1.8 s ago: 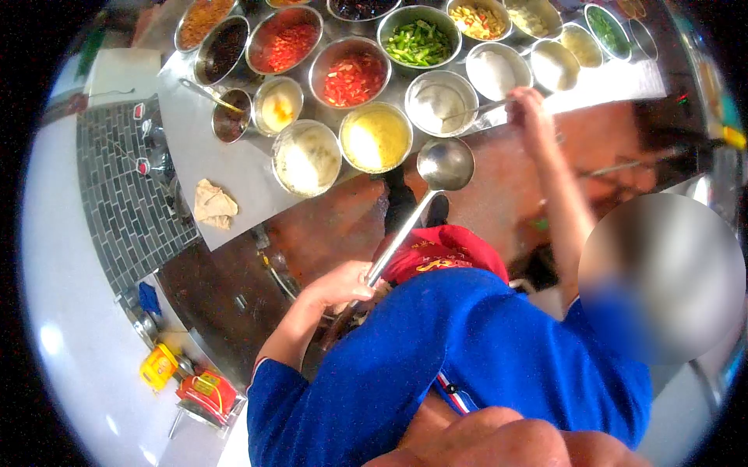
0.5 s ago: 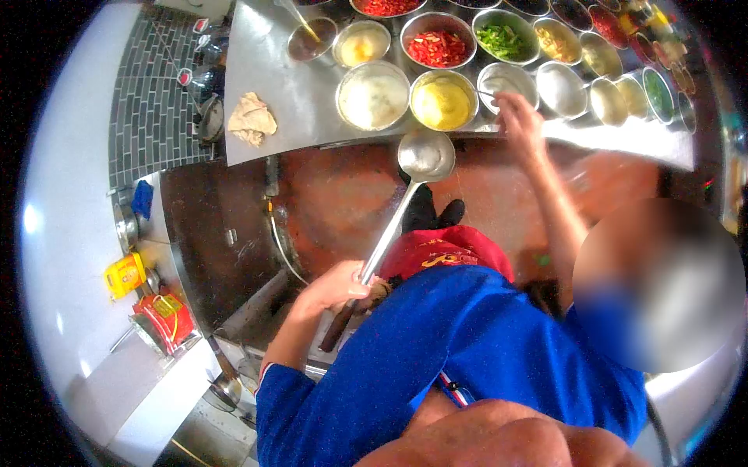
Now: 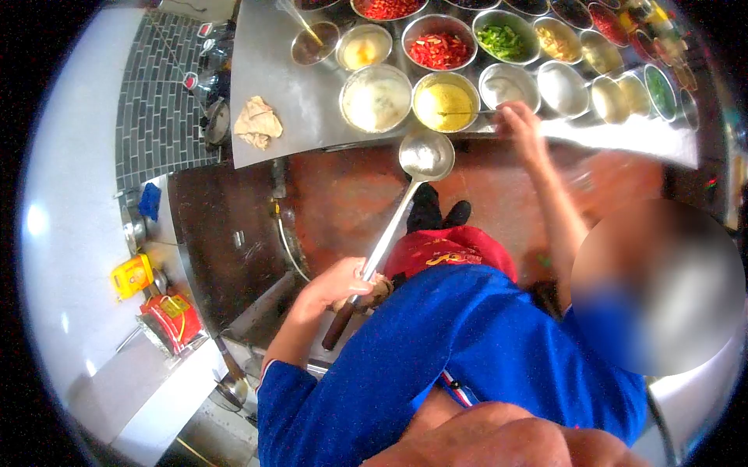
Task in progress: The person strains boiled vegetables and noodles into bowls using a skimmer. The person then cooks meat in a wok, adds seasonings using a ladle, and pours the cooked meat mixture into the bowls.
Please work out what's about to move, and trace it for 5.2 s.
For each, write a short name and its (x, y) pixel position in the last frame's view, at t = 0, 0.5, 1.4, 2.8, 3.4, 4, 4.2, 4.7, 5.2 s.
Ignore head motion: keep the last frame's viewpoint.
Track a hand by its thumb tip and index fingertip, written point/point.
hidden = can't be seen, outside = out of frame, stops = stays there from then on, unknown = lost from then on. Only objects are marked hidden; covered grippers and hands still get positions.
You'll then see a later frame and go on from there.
long steel ladle: (396, 217) (396, 219) (396, 227) (312, 209) (629, 178) (497, 459) (463, 454) (570, 424) (652, 181)
small metal seasoning spoon: (470, 113) (474, 132) (467, 133) (488, 106) hidden hidden hidden hidden (467, 99)
crumpled beige rag: (369, 294) (370, 295) (378, 300) (309, 305) (569, 247) (514, 297) (541, 317) (572, 266) (617, 158)
left hand: (370, 288)/(373, 282) (376, 291)/(382, 282) (377, 294)/(381, 285) (302, 300)/(306, 290) (579, 242)/(567, 230) (530, 294)/(530, 293) (555, 320)/(560, 312) (591, 252)/(586, 256) (621, 128)/(624, 141)
right hand: (506, 109)/(499, 109) (529, 117)/(520, 117) (518, 125)/(508, 124) (509, 105)/(509, 103) (548, 275)/(542, 268) (470, 435)/(471, 441) (445, 433)/(444, 440) (538, 413)/(536, 411) (627, 262)/(632, 257)

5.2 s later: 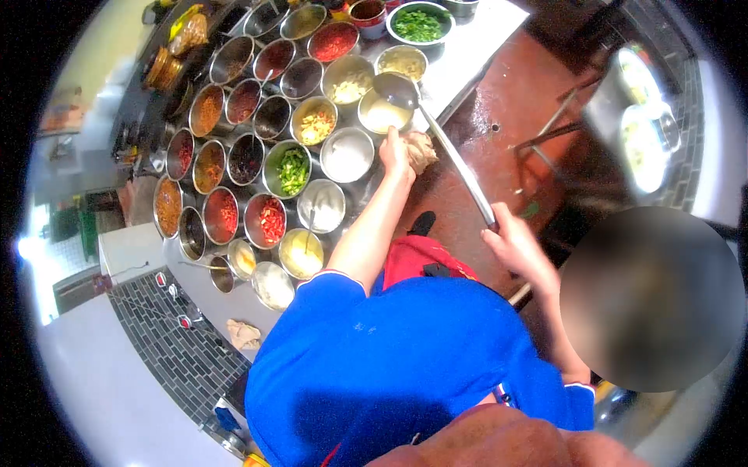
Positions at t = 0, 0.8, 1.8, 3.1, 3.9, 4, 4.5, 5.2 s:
long steel ladle: (444, 142) (426, 143) (434, 140) (605, 251) (582, 436) (584, 433) (585, 422) (594, 419)
crumpled beige rag: (420, 151) (416, 143) (415, 142) (477, 248) (572, 369) (581, 373) (616, 368) (611, 380)
left hand: (395, 128)/(410, 132) (395, 128)/(402, 128) (394, 127)/(399, 129) (477, 245)/(490, 241) (576, 368)/(582, 364) (586, 372)/(590, 368) (622, 365)/(620, 366) (619, 375)/(618, 377)
right hand: (491, 232)/(496, 219) (476, 213)/(483, 209) (478, 218)/(486, 206) (571, 361)/(566, 344) (555, 443)/(556, 441) (559, 439)/(558, 436) (562, 420)/(561, 421) (574, 411)/(572, 414)

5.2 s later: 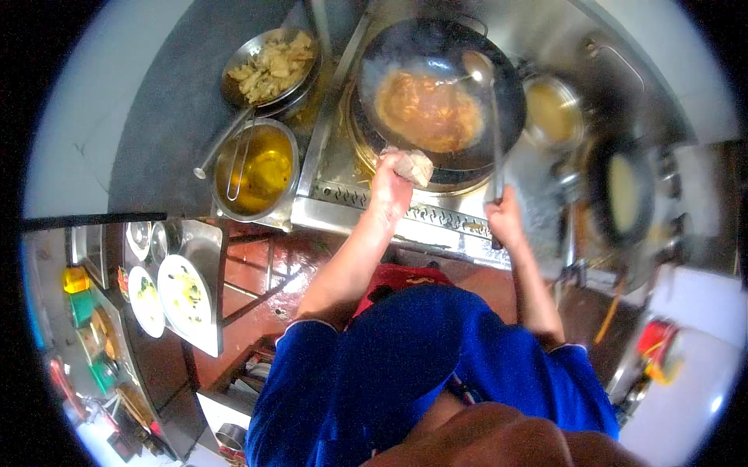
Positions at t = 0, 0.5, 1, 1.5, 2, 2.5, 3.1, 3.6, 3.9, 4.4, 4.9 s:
long steel ladle: (494, 126) (499, 168) (508, 182) (501, 188) (488, 127) (501, 178) (504, 202) (502, 202) (503, 202) (506, 202) (510, 201)
crumpled beige rag: (413, 167) (412, 163) (431, 177) (429, 174) (429, 176) (426, 172) (437, 179) (433, 182) (437, 177) (437, 172) (436, 183)
left hand: (397, 156)/(402, 149) (413, 145)/(419, 147) (430, 160)/(431, 159) (428, 157)/(430, 156) (427, 155)/(430, 156) (426, 156)/(431, 153) (424, 153)/(427, 147) (428, 158)/(427, 149) (427, 154)/(426, 145) (428, 152)/(433, 151) (431, 168)/(430, 164)
right hand: (490, 204)/(497, 199) (490, 244)/(498, 238) (494, 256)/(501, 249) (517, 269)/(525, 257) (505, 204)/(511, 194) (488, 252)/(498, 242) (491, 258)/(502, 243) (491, 258)/(499, 246) (492, 259)/(499, 245) (490, 269)/(497, 258) (500, 272)/(505, 263)

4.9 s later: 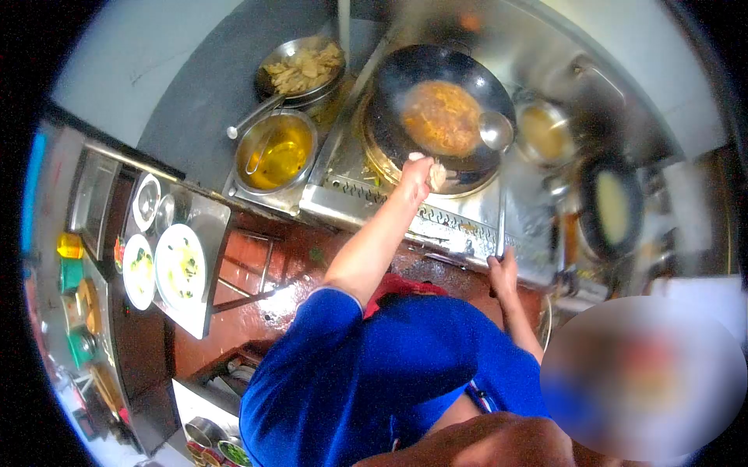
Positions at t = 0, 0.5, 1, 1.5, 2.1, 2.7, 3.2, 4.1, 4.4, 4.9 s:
long steel ladle: (501, 193) (505, 219) (309, 316) (111, 306) (85, 297) (86, 288) (86, 286) (87, 284) (85, 290) (116, 304)
crumpled beige rag: (436, 175) (392, 277) (278, 424) (181, 409) (141, 376) (128, 367) (127, 364) (121, 362) (122, 369) (129, 385)
large black wok: (443, 111) (396, 183) (226, 368) (132, 363) (106, 341) (98, 336) (97, 331) (92, 331) (92, 336) (100, 356)
left hand: (432, 161)/(431, 158) (388, 261)/(387, 258) (266, 414)/(266, 412) (174, 405)/(171, 403) (135, 373)/(132, 368) (121, 363)/(119, 359) (120, 362)/(117, 359) (114, 359)/(111, 358) (115, 367)/(113, 365) (123, 383)/(120, 379)
right hand: (493, 259)/(499, 252) (488, 315)/(494, 303) (377, 390)/(375, 371) (143, 329)/(146, 323) (97, 295)/(99, 292) (96, 286)/(98, 283) (99, 284)/(100, 283) (95, 288)/(97, 287) (94, 296)/(96, 295) (130, 276)/(120, 280)

